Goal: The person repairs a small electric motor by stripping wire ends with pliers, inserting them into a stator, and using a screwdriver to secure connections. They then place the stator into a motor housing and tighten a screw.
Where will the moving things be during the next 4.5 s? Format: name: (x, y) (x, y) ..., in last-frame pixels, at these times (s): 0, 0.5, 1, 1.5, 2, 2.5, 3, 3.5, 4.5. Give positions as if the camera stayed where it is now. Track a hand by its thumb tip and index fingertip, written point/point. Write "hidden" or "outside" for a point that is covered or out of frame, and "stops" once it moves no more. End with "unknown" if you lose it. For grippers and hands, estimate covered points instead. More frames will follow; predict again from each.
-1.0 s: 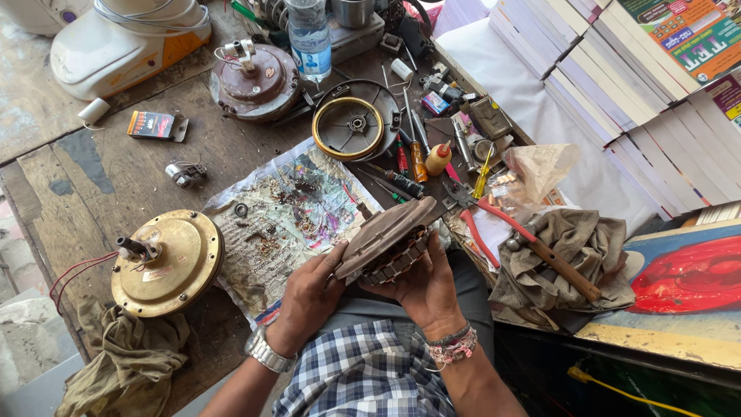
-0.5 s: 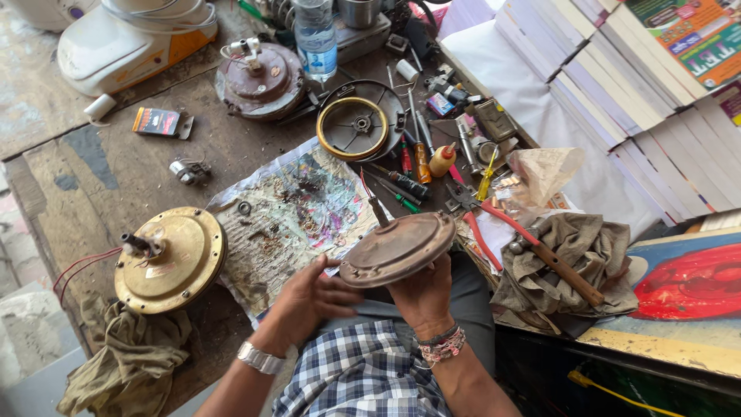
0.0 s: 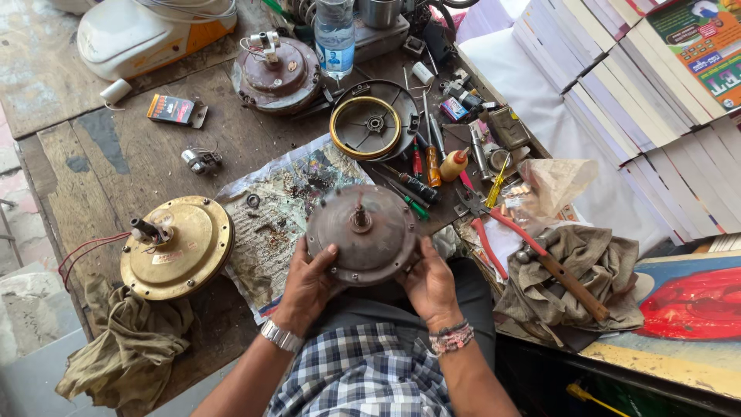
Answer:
brown round fan motor housing with stator: (361, 234) (349, 207) stops
olive-green cloth rag: (130, 347) (130, 347) (130, 347) (130, 347) (130, 347) (130, 347) (155, 334) (153, 333) (117, 317)
left hand: (332, 246)/(324, 226) (330, 222)/(316, 203) (353, 210)/(335, 183) (355, 197)/(350, 184) (358, 199)/(349, 188) (278, 257)/(247, 226) (174, 322)/(155, 322) (163, 317)/(146, 319) (99, 305)/(96, 314)
right hand: (421, 242)/(405, 232) (383, 218)/(385, 199) (387, 208)/(393, 186) (332, 344)/(353, 354) (331, 344)/(342, 347) (338, 344)/(340, 346) (325, 349)/(325, 347) (329, 345)/(327, 342) (330, 344)/(329, 339)

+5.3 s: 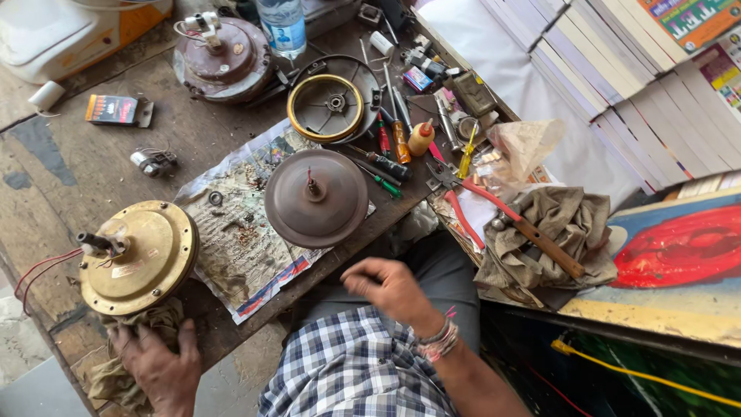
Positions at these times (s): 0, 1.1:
left hand: (190, 322)/(137, 320) (252, 294)/(228, 283)
right hand: (348, 285)/(344, 280) (394, 265)/(393, 260)

